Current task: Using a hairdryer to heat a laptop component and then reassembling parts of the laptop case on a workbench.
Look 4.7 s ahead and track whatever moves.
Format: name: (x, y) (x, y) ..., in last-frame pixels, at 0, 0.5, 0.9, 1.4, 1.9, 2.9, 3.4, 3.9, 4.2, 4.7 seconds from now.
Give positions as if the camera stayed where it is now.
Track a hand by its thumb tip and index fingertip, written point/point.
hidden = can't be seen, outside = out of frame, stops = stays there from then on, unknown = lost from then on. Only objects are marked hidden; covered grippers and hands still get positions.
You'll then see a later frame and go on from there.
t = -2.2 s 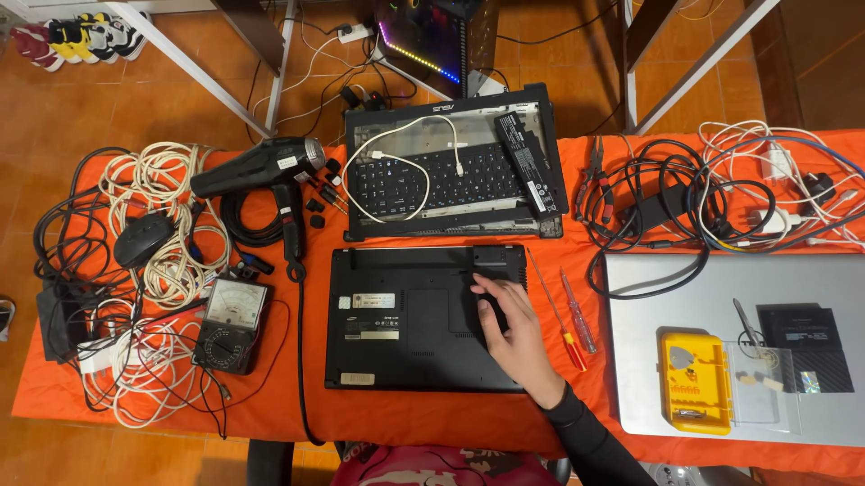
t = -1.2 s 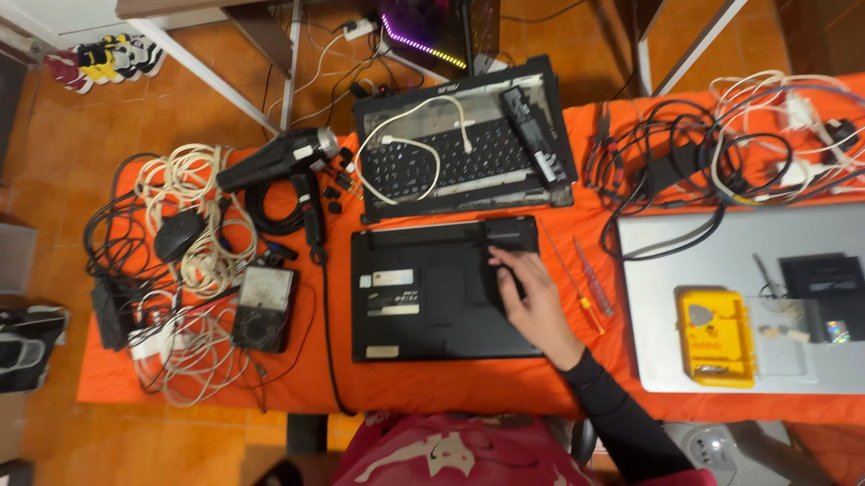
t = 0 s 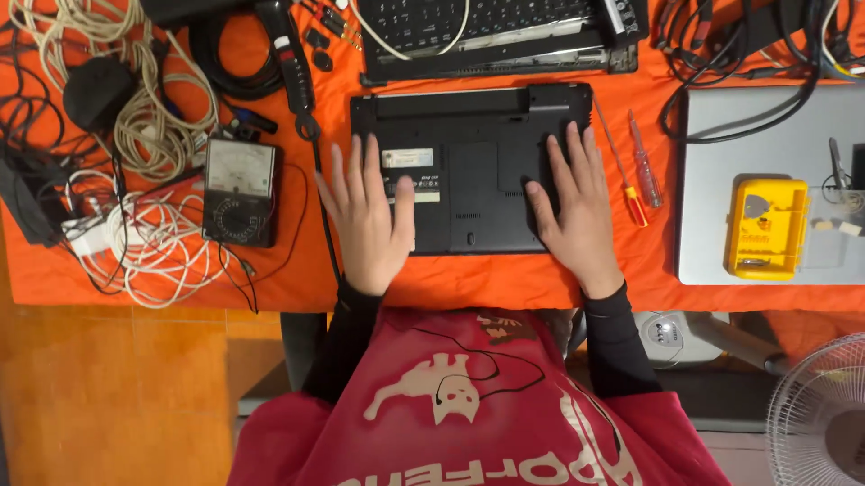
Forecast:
left hand: (407, 183)/(372, 140) (430, 186)/(399, 140) (431, 187)/(399, 143) (439, 203)/(406, 150) (450, 200)/(433, 154) (464, 197)/(441, 139) (407, 185)/(350, 136) (386, 160)/(390, 137) (375, 87)/(365, 61) (371, 100)/(368, 83)
right hand: (531, 185)/(551, 138) (525, 193)/(544, 145) (523, 193)/(540, 146) (524, 199)/(543, 151) (517, 197)/(544, 145) (510, 210)/(512, 165) (525, 201)/(549, 146) (515, 170)/(513, 125) (512, 134)/(503, 104) (556, 96)/(548, 71)

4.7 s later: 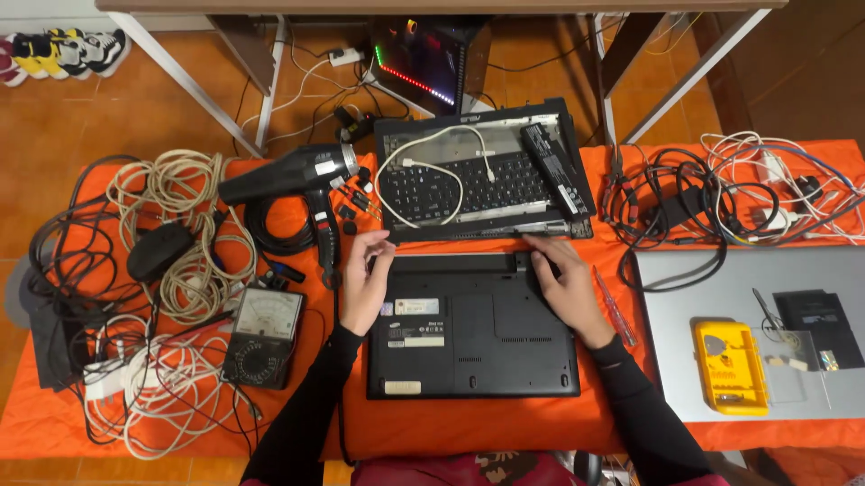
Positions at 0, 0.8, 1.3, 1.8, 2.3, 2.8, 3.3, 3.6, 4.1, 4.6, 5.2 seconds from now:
left hand: (390, 250)/(389, 237) (397, 248)/(397, 236) (398, 251)/(400, 242) (409, 261)/(409, 246) (405, 261)/(408, 247) (405, 258)/(406, 245) (417, 270)/(418, 260) (425, 277)/(422, 268) (444, 291)/(427, 264) (462, 337)/(438, 287) (453, 340)/(432, 296)
right hand: (536, 255)/(528, 236) (535, 255)/(526, 239) (535, 255)/(526, 240) (534, 258)/(525, 241) (537, 256)/(529, 239) (538, 257)/(528, 240) (540, 257)/(530, 242) (540, 257)/(530, 242) (533, 272)/(539, 240) (512, 318)/(524, 279) (515, 327)/(525, 291)

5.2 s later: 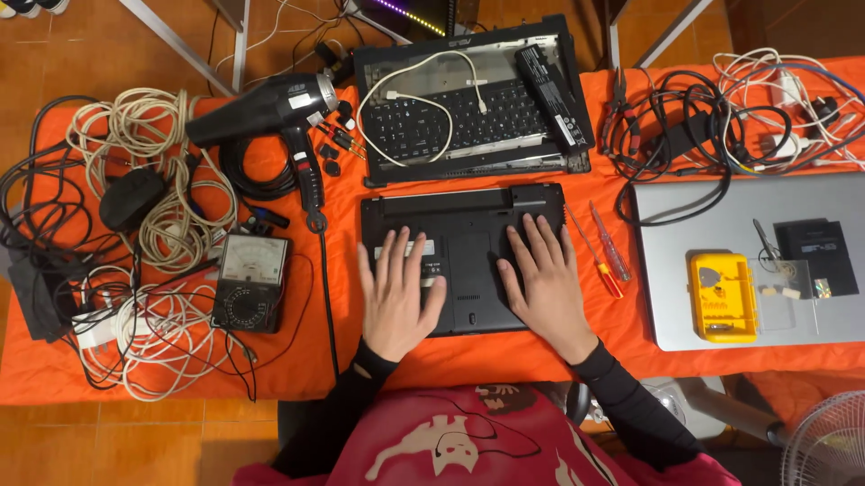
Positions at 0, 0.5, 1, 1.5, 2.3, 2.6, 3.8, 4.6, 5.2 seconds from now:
black laptop battery pack: (550, 99) (550, 99) (550, 99) (550, 99) (542, 87) (551, 74) (516, 132) (442, 188) (446, 172)
left hand: (440, 279)/(417, 236) (427, 291)/(391, 249) (406, 308)/(356, 262) (417, 265)/(375, 206) (382, 185)/(364, 153) (383, 188)/(363, 155) (395, 202)/(383, 172) (371, 176)/(386, 157) (382, 180)/(383, 159)
right hand: (502, 264)/(512, 227) (508, 281)/(519, 240) (532, 292)/(542, 250) (532, 285)/(543, 245) (538, 110)/(568, 73) (554, 86)/(567, 79) (526, 161)/(521, 140) (478, 197)/(471, 164) (495, 185)/(502, 151)

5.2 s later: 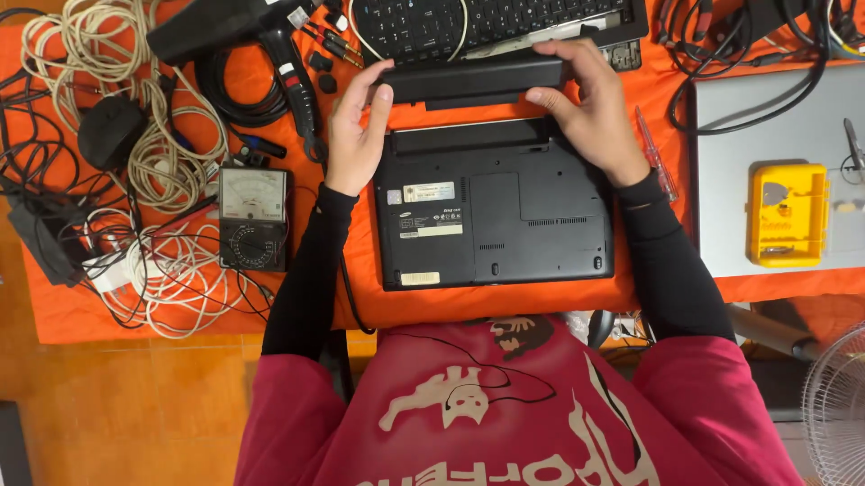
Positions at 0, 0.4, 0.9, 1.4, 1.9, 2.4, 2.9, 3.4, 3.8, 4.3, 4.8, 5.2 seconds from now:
black laptop battery pack: (470, 81) (476, 106) (476, 119) (468, 120) (465, 130) (462, 135) (460, 141) (464, 150) stops
left hand: (387, 91)/(387, 62) (402, 112)/(401, 92) (403, 123)/(403, 104) (395, 118)/(395, 100) (385, 104)/(399, 114) (392, 111)/(407, 117) (380, 118)/(403, 125) (379, 119)/(406, 127) (380, 124)/(405, 132) (378, 128)/(404, 139) (377, 126)/(403, 136) (370, 122)/(394, 137)
right hand: (527, 97)/(540, 50) (538, 121)/(541, 86) (545, 114)/(539, 87) (535, 115)/(535, 91) (535, 123)/(535, 105) (536, 128)/(531, 112) (532, 129)/(524, 120) (536, 126)/(532, 131) (546, 118)/(538, 132) (545, 124)/(537, 141) stops

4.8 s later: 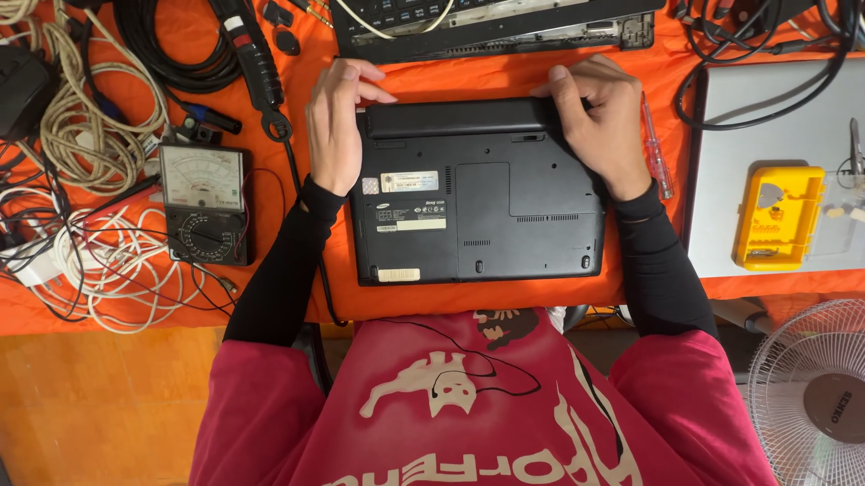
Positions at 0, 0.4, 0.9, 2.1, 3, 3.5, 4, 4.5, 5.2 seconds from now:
black laptop battery pack: (457, 119) (454, 116) (450, 114) (461, 102) (472, 91) (474, 99) (474, 116) (454, 109) (454, 109)
left hand: (342, 72)/(378, 81) (334, 66)/(366, 81) (340, 63)/(378, 81) (355, 53)/(377, 61) (365, 67)/(373, 56) (405, 110)/(390, 76) (394, 127)/(382, 82) (392, 106)/(366, 52) (382, 109)/(351, 43)
right hand: (552, 67)/(541, 90) (556, 66)/(545, 93) (553, 83)/(540, 91) (569, 53)/(560, 66) (640, 7)/(596, 37) (592, 48)/(572, 57) (579, 71)/(565, 75) (586, 59)/(580, 29) (553, 126)/(564, 73)

